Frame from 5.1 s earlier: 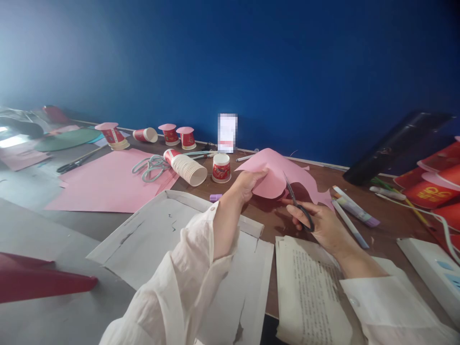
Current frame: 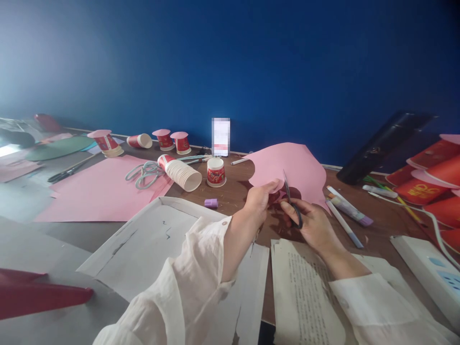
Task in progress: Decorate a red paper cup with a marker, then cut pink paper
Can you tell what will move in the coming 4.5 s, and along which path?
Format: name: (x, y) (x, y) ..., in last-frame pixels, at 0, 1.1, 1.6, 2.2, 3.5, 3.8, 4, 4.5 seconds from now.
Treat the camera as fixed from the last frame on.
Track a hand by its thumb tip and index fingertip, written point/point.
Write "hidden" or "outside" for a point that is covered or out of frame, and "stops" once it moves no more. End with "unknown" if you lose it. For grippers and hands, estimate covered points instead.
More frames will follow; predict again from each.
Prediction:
pink paper sheet: (289, 171) (290, 170) (288, 170) (288, 173) (296, 176) (301, 177) (301, 177) hidden
left hand: (281, 180)/(278, 186) (280, 179)/(280, 183) (279, 178)/(279, 183) (273, 177)/(270, 180) (276, 179)/(274, 182) (282, 182)/(278, 185) (286, 183)/(279, 185) unknown
right hand: (280, 203)/(280, 209) (282, 203)/(281, 209) (282, 204)/(281, 209) (280, 206)/(275, 204) (290, 205)/(286, 210) (290, 202)/(287, 207) (289, 201)/(285, 205) (290, 200)/(290, 213)

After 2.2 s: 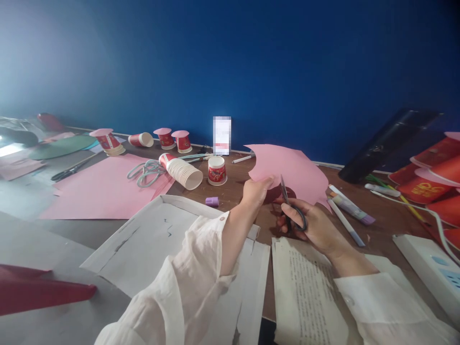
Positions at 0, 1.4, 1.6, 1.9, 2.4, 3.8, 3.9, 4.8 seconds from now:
pink paper sheet: (290, 172) (298, 174) (303, 175) (303, 175) hidden (307, 174) stops
black-handled scissors: (288, 203) (298, 203) (298, 200) stops
left hand: (274, 176)/(271, 178) (277, 177)/(275, 180) (283, 180)/(279, 183) (287, 182)/(280, 184) unknown
right hand: (281, 204)/(276, 202) (291, 203)/(287, 208) (291, 200)/(288, 205) (290, 200)/(286, 204) (291, 198)/(291, 212) stops

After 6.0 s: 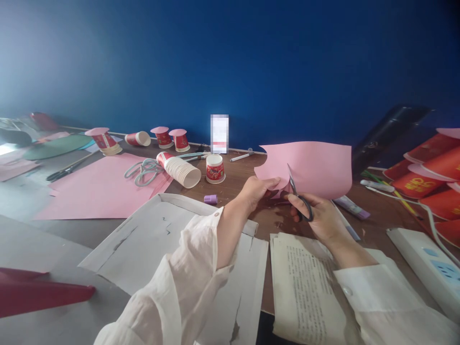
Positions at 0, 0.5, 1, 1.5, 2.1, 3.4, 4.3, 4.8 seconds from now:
pink paper sheet: (306, 169) (307, 168) (316, 172) (316, 174) (318, 174) (322, 174) (323, 174) (325, 176)

